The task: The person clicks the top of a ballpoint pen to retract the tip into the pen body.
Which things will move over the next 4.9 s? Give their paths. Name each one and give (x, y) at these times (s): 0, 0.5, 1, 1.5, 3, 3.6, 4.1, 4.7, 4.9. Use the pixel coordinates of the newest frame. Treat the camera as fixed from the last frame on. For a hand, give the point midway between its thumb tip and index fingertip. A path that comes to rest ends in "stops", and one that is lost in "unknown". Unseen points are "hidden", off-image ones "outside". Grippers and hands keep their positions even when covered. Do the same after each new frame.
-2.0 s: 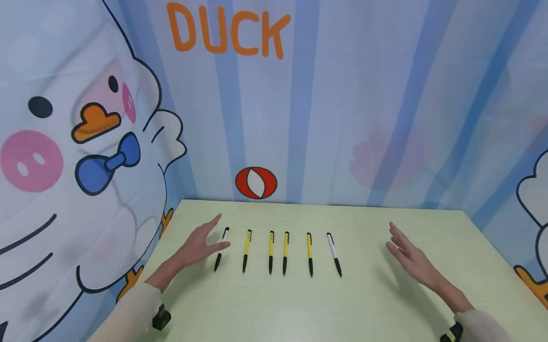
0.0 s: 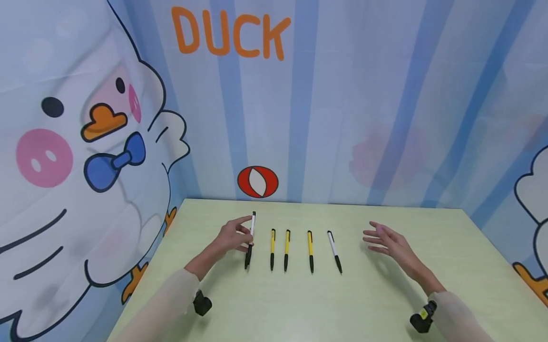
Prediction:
white and black ballpoint pen: (251, 239) (275, 237) (296, 236) (301, 238) (307, 239) (289, 239) (246, 242) (219, 241) (217, 242)
left hand: (254, 223) (276, 219) (294, 219) (300, 221) (305, 223) (288, 223) (251, 227) (226, 228) (223, 229)
right hand: (365, 221) (351, 216) (321, 217) (306, 220) (304, 224) (315, 224) (340, 226) (363, 232) (366, 234)

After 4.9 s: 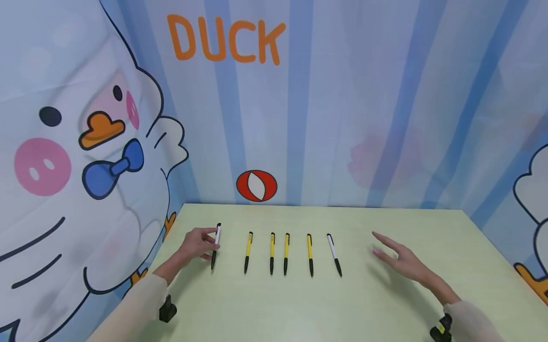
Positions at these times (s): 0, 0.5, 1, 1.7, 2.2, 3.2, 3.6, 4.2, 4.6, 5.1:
yellow and black ballpoint pen: (248, 253) (248, 253) (248, 253) (248, 253) (251, 253) (278, 246) (295, 249) (309, 255) (310, 255) (308, 261)
left hand: (222, 232) (226, 238) (228, 236) (253, 236) (254, 239) (281, 230) (296, 231) (308, 237) stops
right hand: (366, 236) (368, 238) (369, 237) (364, 236) (360, 237) (345, 231) (326, 230) (309, 236) (307, 239) (305, 245)

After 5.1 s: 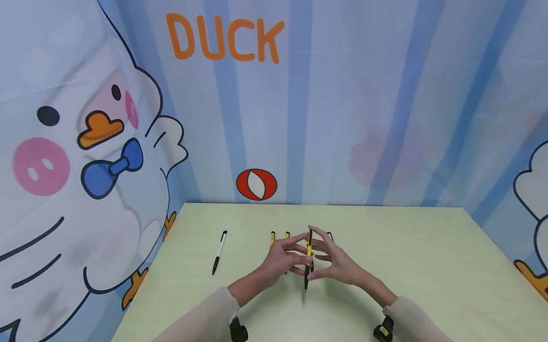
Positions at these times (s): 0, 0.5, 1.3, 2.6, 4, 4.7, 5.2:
yellow and black ballpoint pen: (308, 259) (305, 258) (263, 251) (250, 254) stops
left hand: (308, 239) (304, 239) (267, 235) (255, 239) (271, 237) (276, 240) (275, 234)
right hand: (305, 243) (307, 238) (335, 232) (361, 234) stops

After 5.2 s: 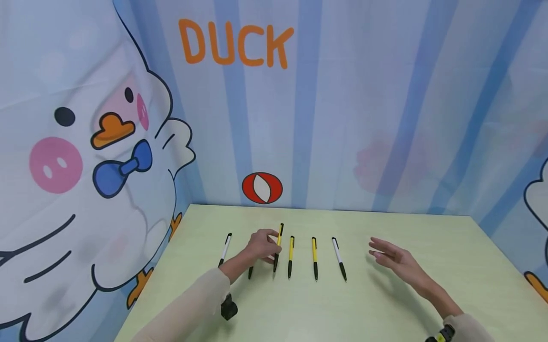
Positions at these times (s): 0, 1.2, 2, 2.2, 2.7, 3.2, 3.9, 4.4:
yellow and black ballpoint pen: (278, 247) (314, 257) (317, 258) (316, 262) (318, 259) (295, 249) (275, 250) (275, 257)
left hand: (279, 237) (311, 242) (313, 242) (313, 242) (314, 242) (294, 234) (277, 239) (277, 245)
right hand: (365, 240) (320, 238) (313, 242) (312, 243) (316, 240) (333, 241) (355, 247) (355, 248)

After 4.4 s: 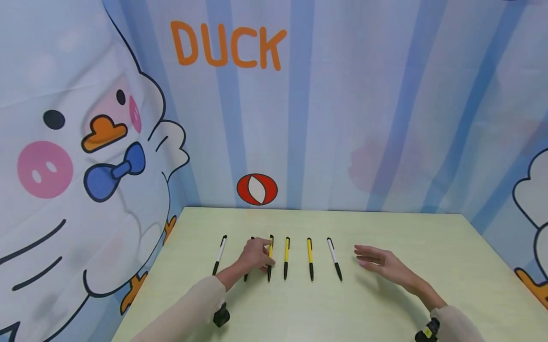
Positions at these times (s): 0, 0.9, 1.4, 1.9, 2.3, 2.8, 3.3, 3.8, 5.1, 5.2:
yellow and black ballpoint pen: (286, 258) (286, 258) (289, 259) (291, 261) (290, 257) (299, 256) (309, 256) (311, 258) (307, 253) (305, 252)
left hand: (273, 246) (283, 242) (290, 248) (292, 248) (290, 244) (299, 241) (307, 240) (308, 240) (305, 237) (303, 237)
right hand: (350, 247) (349, 246) (348, 242) (347, 243) (346, 242) (330, 240) (313, 238) (310, 242) (311, 238) (313, 237)

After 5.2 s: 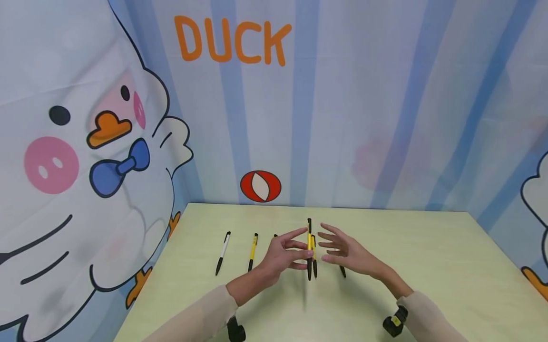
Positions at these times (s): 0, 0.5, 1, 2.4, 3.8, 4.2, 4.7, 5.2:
yellow and black ballpoint pen: (309, 249) (296, 243) (294, 244) (297, 255) stops
left hand: (307, 234) (296, 229) (293, 232) (302, 235) (317, 240) (318, 242) stops
right hand: (317, 234) (345, 236) (352, 240) (351, 242) (351, 242) (343, 241) (325, 244) (318, 246)

